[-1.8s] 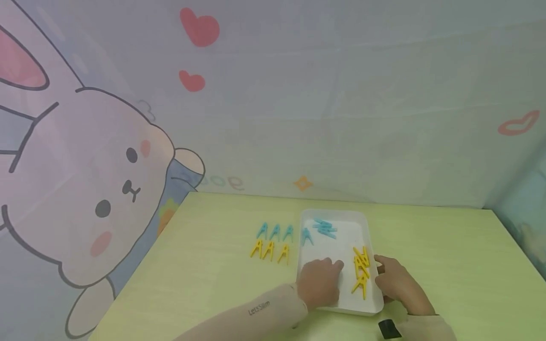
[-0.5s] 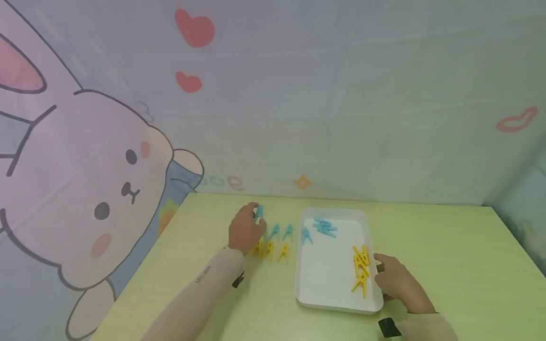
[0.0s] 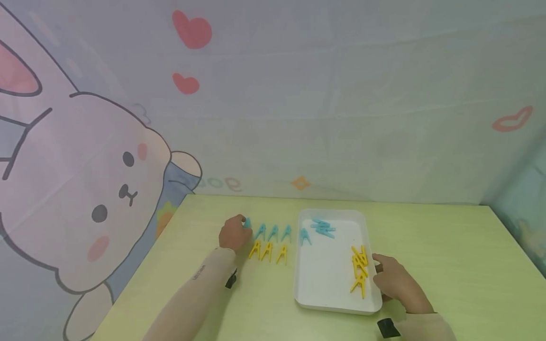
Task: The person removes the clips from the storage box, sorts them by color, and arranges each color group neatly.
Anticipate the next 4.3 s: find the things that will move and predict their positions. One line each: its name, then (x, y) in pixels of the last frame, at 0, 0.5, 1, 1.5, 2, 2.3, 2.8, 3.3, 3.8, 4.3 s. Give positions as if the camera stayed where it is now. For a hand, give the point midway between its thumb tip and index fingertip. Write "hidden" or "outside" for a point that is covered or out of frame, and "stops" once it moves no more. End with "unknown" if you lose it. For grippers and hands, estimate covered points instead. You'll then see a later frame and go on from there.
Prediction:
yellow clothes clip: (359, 285) (359, 285) (359, 285) (359, 285) (359, 285) (359, 285) (361, 280) (357, 273) (353, 266) (349, 259)
left hand: (246, 222) (246, 230) (253, 213) (292, 209) (332, 234) (344, 252) (353, 272) (355, 281) (353, 274) (342, 255)

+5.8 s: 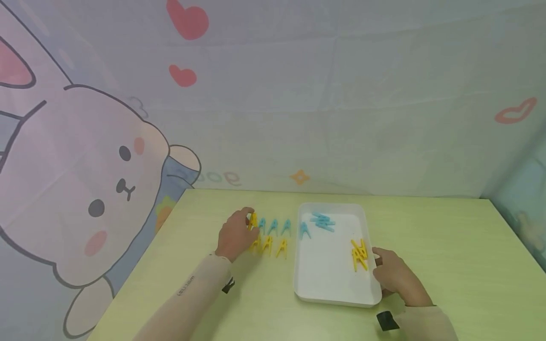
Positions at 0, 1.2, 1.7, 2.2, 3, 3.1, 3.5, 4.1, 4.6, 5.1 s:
yellow clothes clip: (253, 220) (245, 238) (244, 237) (242, 243) stops
yellow clothes clip: (357, 259) (357, 259) (357, 259) (357, 259) (357, 259) (357, 259) (362, 262) hidden hidden (337, 241)
left hand: (255, 217) (245, 239) (246, 229) (275, 200) (339, 232) (344, 239) (351, 249) (350, 253) (350, 255) (331, 237)

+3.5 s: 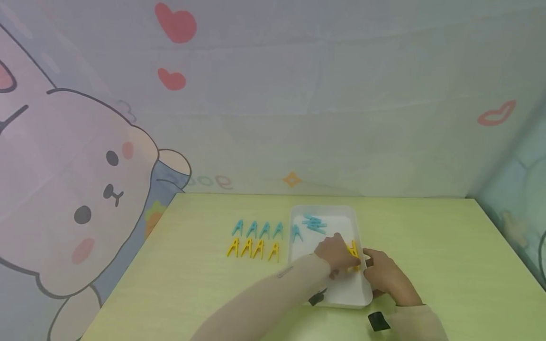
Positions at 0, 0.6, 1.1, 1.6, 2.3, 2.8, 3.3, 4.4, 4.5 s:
yellow clothes clip: (353, 263) hidden hidden (329, 243) (266, 215) (229, 215) (219, 239) (217, 243) (217, 244)
left hand: (342, 251) (342, 254) (342, 256) (323, 239) (265, 212) (231, 212) (221, 235) (249, 220) (254, 219)

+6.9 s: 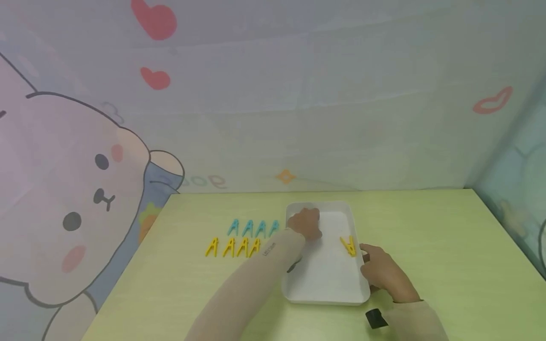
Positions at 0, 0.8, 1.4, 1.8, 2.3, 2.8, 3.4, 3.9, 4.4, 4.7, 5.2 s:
blue clothes clip: hidden (300, 206) (260, 200) (233, 205) (220, 213) (221, 222) stops
blue clothes clip: hidden hidden (292, 230) (292, 230) (292, 230) (292, 230) (292, 230) (292, 230) (296, 225) (298, 222) (302, 218)
left hand: (312, 224) (297, 205) (260, 199) (236, 202) (222, 210) (222, 217) (225, 208) (262, 198) (292, 220) (297, 228) (303, 229)

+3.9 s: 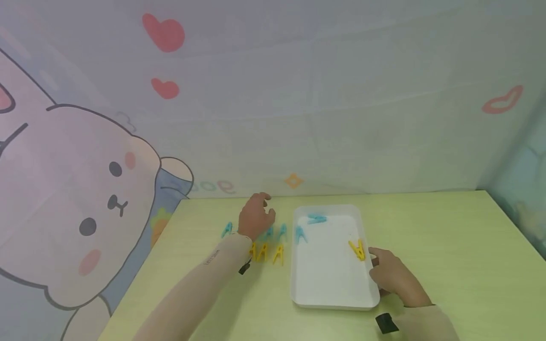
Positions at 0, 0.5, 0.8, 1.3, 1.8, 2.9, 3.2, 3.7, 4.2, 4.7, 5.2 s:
blue clothes clip: (299, 234) (304, 229) (306, 226) (310, 222) hidden (267, 200) (247, 199) (224, 207) (215, 221) (215, 226) (216, 226)
left hand: (269, 202) (301, 224) (305, 231) (311, 233) (312, 236) (267, 198) (249, 198) (227, 204) (216, 217) stops

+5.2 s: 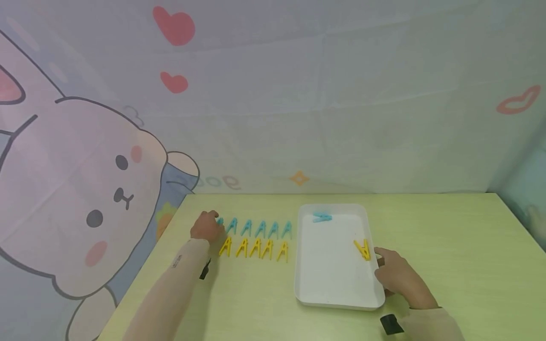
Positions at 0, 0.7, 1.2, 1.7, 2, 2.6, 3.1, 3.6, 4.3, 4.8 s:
yellow clothes clip: (363, 250) (363, 250) (363, 250) (364, 252) (364, 260) (351, 236) (282, 207) (230, 216) (214, 238) hidden
left hand: (221, 217) (266, 185) (339, 209) (358, 244) (356, 249) (341, 232) (282, 206) (233, 215) (216, 237) (219, 225)

